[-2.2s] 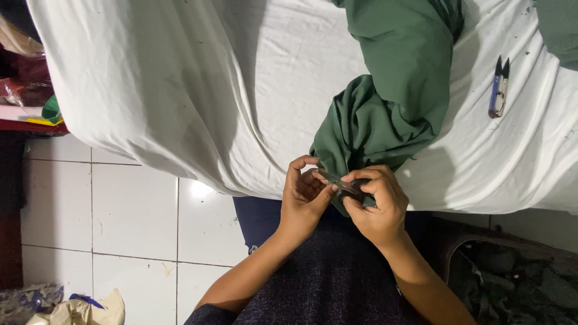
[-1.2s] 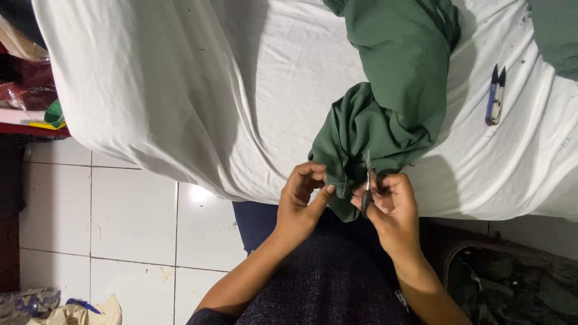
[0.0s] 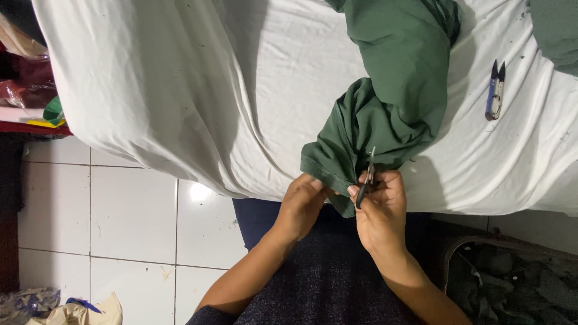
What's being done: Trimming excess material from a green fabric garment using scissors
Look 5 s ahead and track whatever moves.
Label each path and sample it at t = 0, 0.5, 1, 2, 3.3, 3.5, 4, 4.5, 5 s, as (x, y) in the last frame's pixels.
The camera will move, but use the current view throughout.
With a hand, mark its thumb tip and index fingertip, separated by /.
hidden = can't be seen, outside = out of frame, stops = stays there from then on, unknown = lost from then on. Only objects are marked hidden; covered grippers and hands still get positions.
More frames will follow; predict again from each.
black-handled scissors: (368, 180) (363, 192) (356, 192) (358, 192) (363, 192) (374, 181) (387, 183) (368, 186) (369, 185)
left hand: (318, 184)/(332, 174) (332, 182)/(328, 167) (332, 188)/(330, 168) (332, 185)/(328, 167) (332, 181)/(327, 168) (336, 188)/(329, 172) (314, 161)/(288, 123) (314, 161)/(287, 119) (304, 167)/(292, 139)
right hand: (350, 186)/(372, 178) (367, 207)/(384, 195) (360, 206)/(381, 193) (366, 209)/(381, 194) (367, 207)/(382, 194) (356, 196)/(376, 187) (366, 193)/(389, 186) (352, 195)/(377, 189) (357, 192)/(383, 188)

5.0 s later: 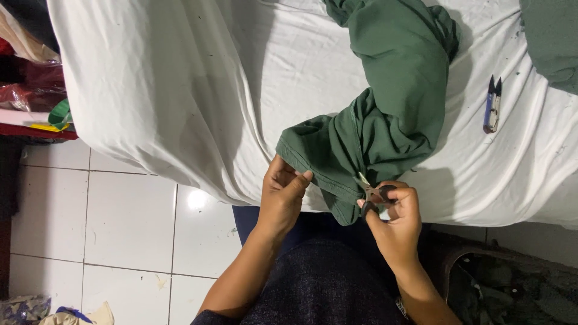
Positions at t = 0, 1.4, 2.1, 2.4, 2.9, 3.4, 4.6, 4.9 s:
black-handled scissors: (372, 193) (348, 195) (348, 193) (346, 193) (345, 195) (347, 195) (384, 169) (383, 174)
left hand: (307, 175)/(296, 147) (313, 177)/(302, 151) (314, 177)/(307, 152) (314, 177)/(307, 154) (315, 177)/(308, 151) (316, 179)/(309, 156) (335, 168)/(323, 154) (325, 159)/(326, 159)
right hand: (360, 200)/(386, 196) (343, 205)/(366, 201) (339, 205)/(365, 199) (338, 205)/(365, 199) (340, 205)/(365, 200) (346, 210)/(368, 202) (369, 173)/(373, 175) (367, 180)/(373, 181)

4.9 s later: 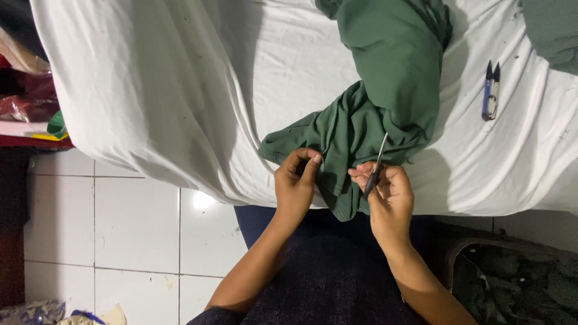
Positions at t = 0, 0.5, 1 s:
black-handled scissors: (377, 168) (357, 163) (368, 162)
left hand: (318, 156)/(319, 156) (333, 164)/(336, 156) (341, 180)/(340, 157)
right hand: (360, 175)/(367, 175) (340, 172)/(363, 174) (343, 169)/(365, 171)

